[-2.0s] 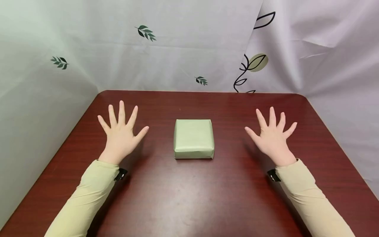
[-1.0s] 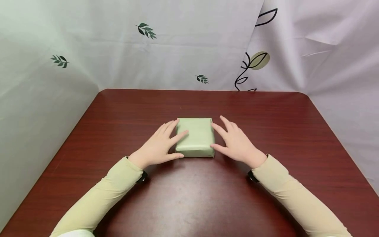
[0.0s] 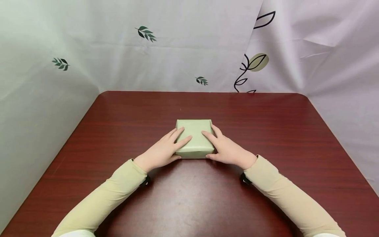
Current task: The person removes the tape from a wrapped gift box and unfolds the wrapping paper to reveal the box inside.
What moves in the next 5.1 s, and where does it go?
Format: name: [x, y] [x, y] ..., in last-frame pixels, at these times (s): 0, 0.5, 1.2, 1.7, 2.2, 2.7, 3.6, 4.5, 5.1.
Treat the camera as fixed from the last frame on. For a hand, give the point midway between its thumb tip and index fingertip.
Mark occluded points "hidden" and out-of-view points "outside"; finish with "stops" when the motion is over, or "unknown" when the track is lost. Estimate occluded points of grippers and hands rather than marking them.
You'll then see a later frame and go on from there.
gift box wrapped in light green paper: [194, 138] [195, 138] [194, 125] [192, 118] [192, 122] [190, 123] [188, 127] stops
left hand: [183, 149] [184, 149] [174, 129] [168, 114] [172, 114] [171, 117] [167, 120] [163, 110] [185, 121]
right hand: [202, 144] [202, 143] [213, 127] [213, 119] [210, 113] [205, 117] [201, 121] [207, 115] [202, 113]

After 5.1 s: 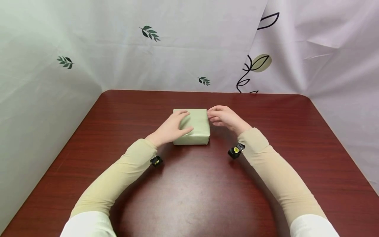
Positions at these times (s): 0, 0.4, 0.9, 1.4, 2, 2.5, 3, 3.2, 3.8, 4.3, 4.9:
right hand: [205, 113] [201, 118] [198, 122] [198, 121] [200, 121] [197, 123] [202, 119] [205, 118] [207, 118] [207, 118] [210, 119]

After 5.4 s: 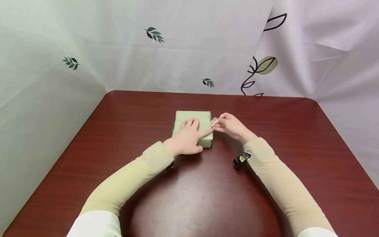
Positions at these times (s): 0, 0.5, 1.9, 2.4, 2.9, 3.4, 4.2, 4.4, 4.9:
gift box wrapped in light green paper: [194, 129] [194, 129] [194, 129] [193, 129] [192, 129] [194, 130] [203, 133] stops
left hand: [206, 139] [207, 140] [207, 141] [203, 131] [184, 123] [184, 126] [188, 133] [194, 127] [202, 128]
right hand: [217, 120] [222, 120] [216, 113] [211, 117] [206, 124] [205, 123] [204, 114] stops

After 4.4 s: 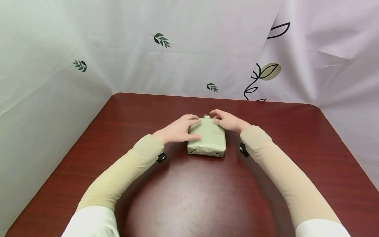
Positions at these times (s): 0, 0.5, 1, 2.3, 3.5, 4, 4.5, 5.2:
left hand: [199, 130] [206, 131] [206, 131] unknown
right hand: [209, 117] [210, 116] [218, 114] [212, 132] [214, 130] [216, 129] [221, 127] [225, 129]

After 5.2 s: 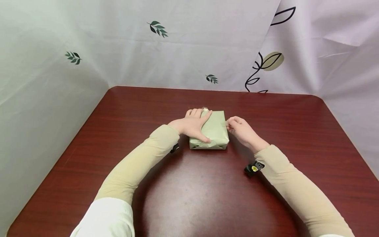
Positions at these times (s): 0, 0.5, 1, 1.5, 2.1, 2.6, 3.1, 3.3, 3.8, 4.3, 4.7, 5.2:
left hand: [209, 126] [209, 126] [210, 125] [209, 125] [210, 125] [209, 125] [209, 126] [209, 126] [203, 118] [204, 121] [213, 124] [217, 124]
right hand: [226, 123] [231, 122] [235, 122] [233, 126] [240, 127] [230, 126] [218, 141] [217, 140] [226, 130] [228, 119] [223, 121] [224, 118]

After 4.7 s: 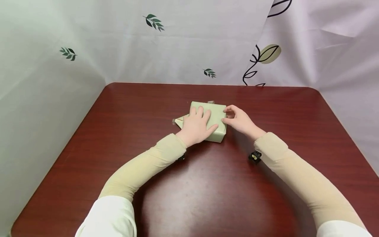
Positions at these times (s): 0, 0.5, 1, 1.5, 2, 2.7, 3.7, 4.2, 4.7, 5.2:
right hand: [222, 116] [222, 112] [220, 118] [220, 118] [218, 118] [222, 115] [222, 118] [227, 115] [233, 114] [242, 119]

